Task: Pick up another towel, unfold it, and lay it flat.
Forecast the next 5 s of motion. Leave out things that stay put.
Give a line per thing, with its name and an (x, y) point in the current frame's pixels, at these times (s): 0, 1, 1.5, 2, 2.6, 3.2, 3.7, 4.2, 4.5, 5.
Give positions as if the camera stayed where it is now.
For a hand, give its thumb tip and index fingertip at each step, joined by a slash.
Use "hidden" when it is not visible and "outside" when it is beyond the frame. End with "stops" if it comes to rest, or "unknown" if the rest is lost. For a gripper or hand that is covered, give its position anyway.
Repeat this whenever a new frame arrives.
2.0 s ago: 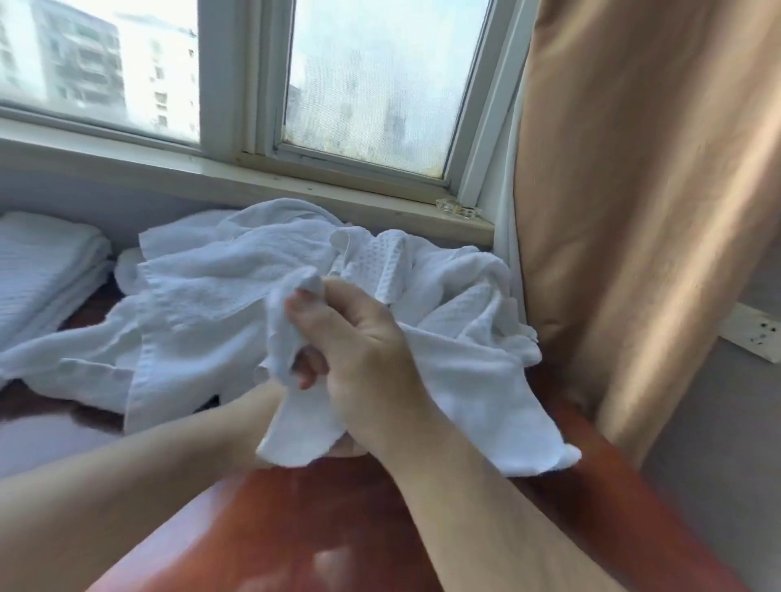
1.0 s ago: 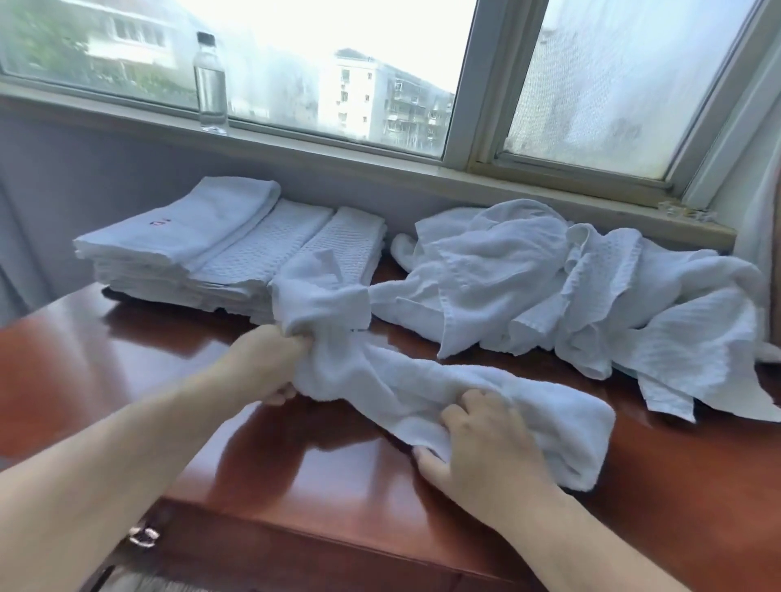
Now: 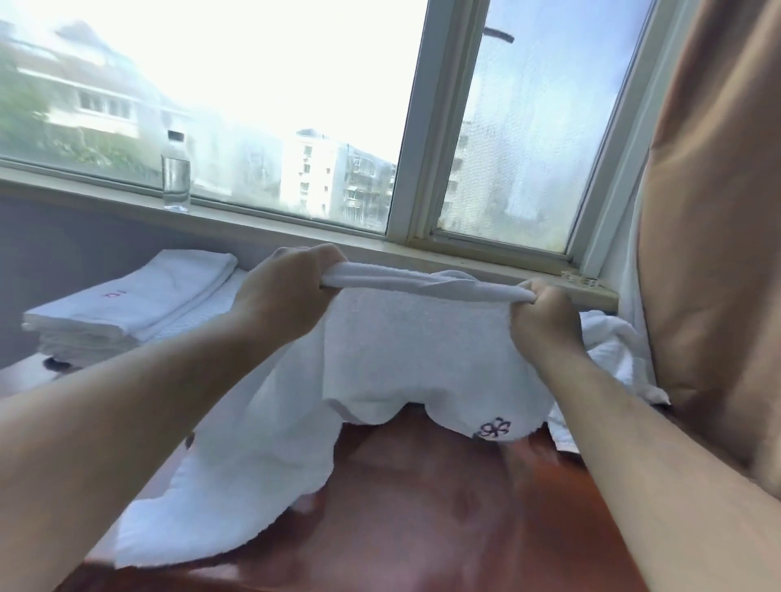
white towel with red flower logo: (360, 354) (380, 448) (404, 473) (376, 498) (401, 579) (444, 584) (383, 562) (393, 575) (377, 558) (370, 548)
left hand: (333, 271)/(342, 275) (332, 450)/(349, 418) (332, 491)/(355, 483) (384, 458)/(358, 488) (460, 478)/(457, 459) (475, 501)/(471, 468) (374, 432)/(376, 428) (309, 516)/(296, 515) (321, 416)/(299, 411) (309, 464)/(297, 459)
right hand: (523, 295)/(509, 307) (465, 513)/(458, 487) (489, 531)/(511, 529) (483, 541)/(478, 527) (512, 467)/(540, 462) (591, 445)/(604, 420) (457, 475)/(448, 468) (366, 448)/(366, 468) (384, 417)/(384, 432) (403, 433)/(398, 428)

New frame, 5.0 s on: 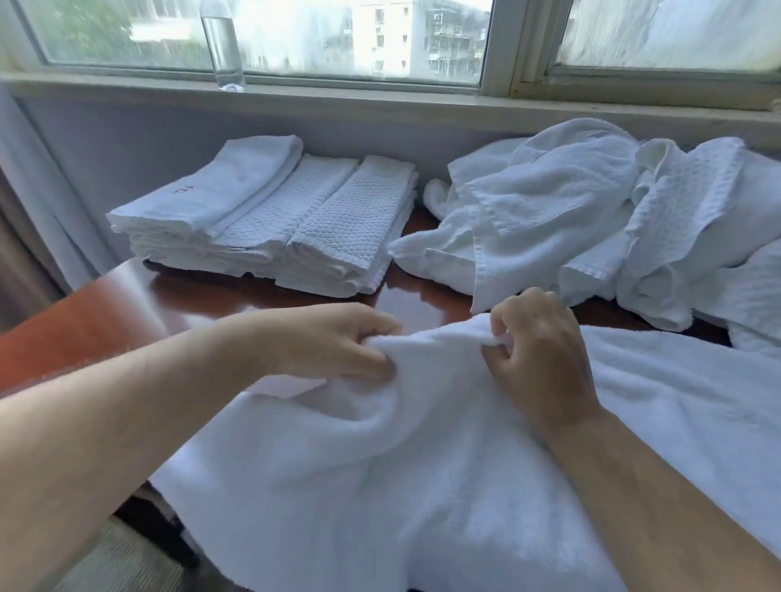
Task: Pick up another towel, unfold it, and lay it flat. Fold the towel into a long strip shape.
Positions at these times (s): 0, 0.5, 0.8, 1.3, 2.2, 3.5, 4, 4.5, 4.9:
white towel with red flower logo: (470, 470) (463, 464) (450, 444) (398, 436) (404, 434) (505, 461) (533, 459) (532, 474) (530, 493)
left hand: (392, 375)/(378, 369) (307, 327)/(311, 317) (308, 333)/(309, 307) (324, 356)/(307, 318) (326, 347)/(322, 314) (589, 376)/(572, 325) (618, 358)/(632, 313) (675, 408)/(666, 376) (656, 429)/(665, 413)
right hand: (510, 340)/(505, 335) (515, 361)/(496, 354) (459, 331)/(454, 323) (374, 356)/(386, 331) (407, 367)/(418, 330) (764, 333)/outside (713, 438)/(704, 398) outside outside

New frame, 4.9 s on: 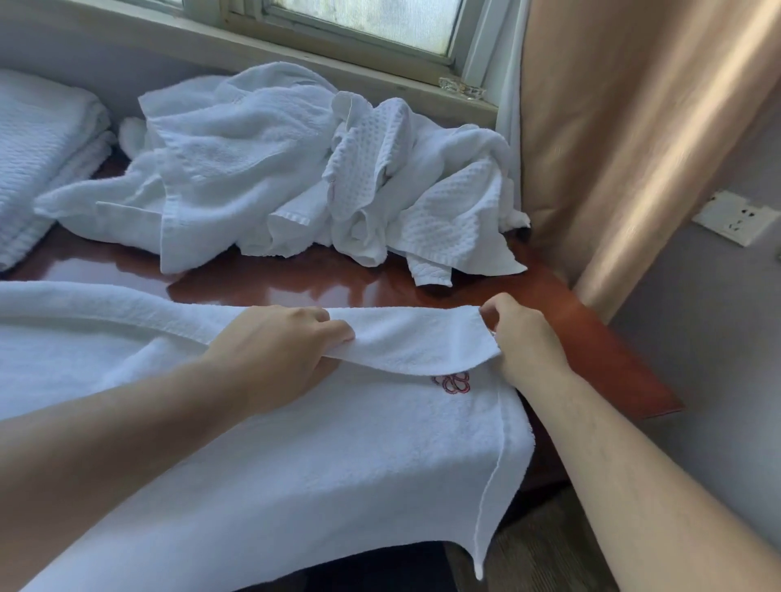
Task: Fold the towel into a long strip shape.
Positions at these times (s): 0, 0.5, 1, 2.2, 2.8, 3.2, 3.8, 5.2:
white towel with red flower logo: (244, 446) (251, 444) (253, 448) (244, 454) (255, 460) (212, 459) (125, 435) (8, 544)
left hand: (342, 348)/(352, 333) (337, 336)/(331, 335) (335, 339)/(330, 339) (303, 364)/(322, 358) (278, 390)/(291, 360) outside outside outside
right hand: (497, 331)/(488, 309) (491, 381)/(473, 382) (528, 422)/(495, 368) (517, 344)/(535, 321) (388, 354)/(382, 338) (50, 423)/(97, 357) (51, 323)/(69, 305) outside/(53, 439)

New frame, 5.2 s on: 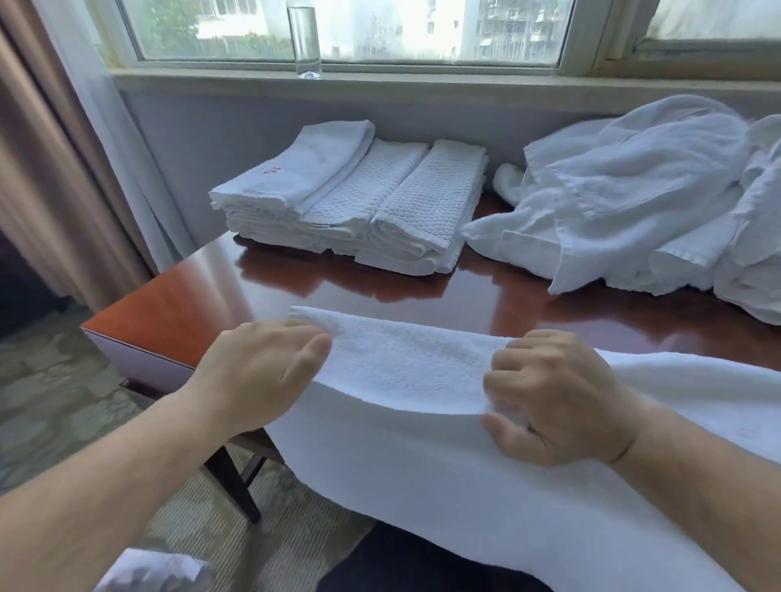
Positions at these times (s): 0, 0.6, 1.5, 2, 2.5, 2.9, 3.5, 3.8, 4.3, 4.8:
white towel with red flower logo: (512, 470) (547, 437) (563, 456) (547, 483) (551, 472) (571, 432) (571, 411) (567, 415) (570, 414) (579, 462)
left hand: (322, 336)/(307, 363) (410, 335)/(404, 296) (663, 385)/(652, 383) (688, 434)/(679, 425) outside outside outside outside outside (760, 413)/outside
right hand: (487, 408)/(527, 407) (589, 332)/(626, 371) outside outside outside outside outside outside outside outside

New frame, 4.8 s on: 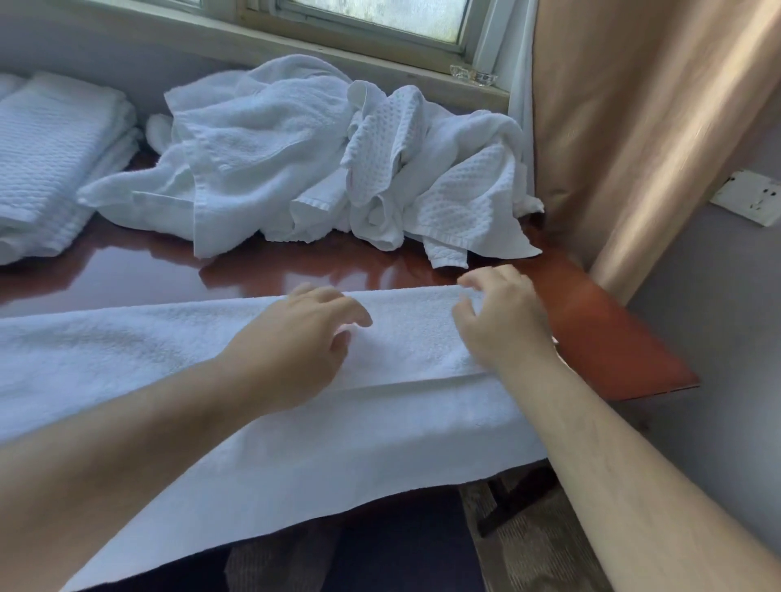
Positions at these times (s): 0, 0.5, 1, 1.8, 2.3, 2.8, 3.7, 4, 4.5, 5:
white towel with red flower logo: (269, 415) (211, 403) (211, 403) (211, 403) (211, 403) (250, 363) (265, 369) (242, 370) (265, 362) (284, 368)
left hand: (350, 323)/(371, 313) (35, 368)/(45, 310) outside (247, 490)/(269, 408) (472, 515)/(483, 447) (510, 373)/(498, 343) (529, 370)/(528, 371) (471, 442)/(453, 429) (439, 324)/(422, 333) (408, 319)/(372, 336)
right hand: (463, 298)/(462, 279) (199, 358)/(231, 307) outside/(16, 309) (333, 425)/(332, 384) (536, 430)/(531, 437) (534, 446)/(522, 441) (595, 425)/(599, 388) (545, 369)/(545, 348) (511, 288)/(511, 308) (483, 287)/(491, 293)

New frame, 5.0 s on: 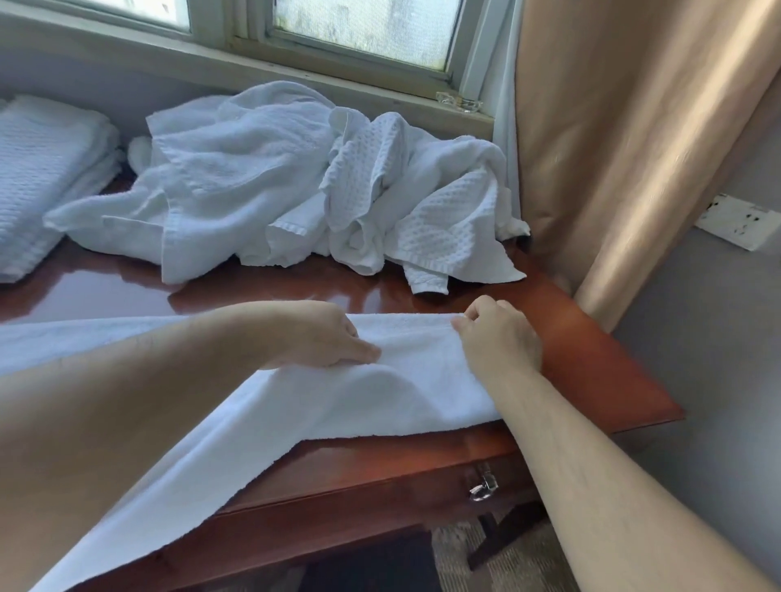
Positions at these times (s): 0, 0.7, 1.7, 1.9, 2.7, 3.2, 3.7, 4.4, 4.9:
white towel with red flower logo: (256, 397) (190, 425) (213, 387) (205, 381) (221, 376) (188, 382) (195, 382) (216, 380) (225, 367)
left hand: (379, 350)/(340, 369) (235, 423)/(252, 392) outside outside outside outside outside (55, 363)/(75, 315) (95, 292)/(71, 298)
right hand: (461, 315)/(470, 320) (335, 336)/(309, 315) (49, 384)/(73, 412) (74, 344)/(107, 363) outside outside outside (184, 374)/(246, 354) (287, 304)/(325, 319)

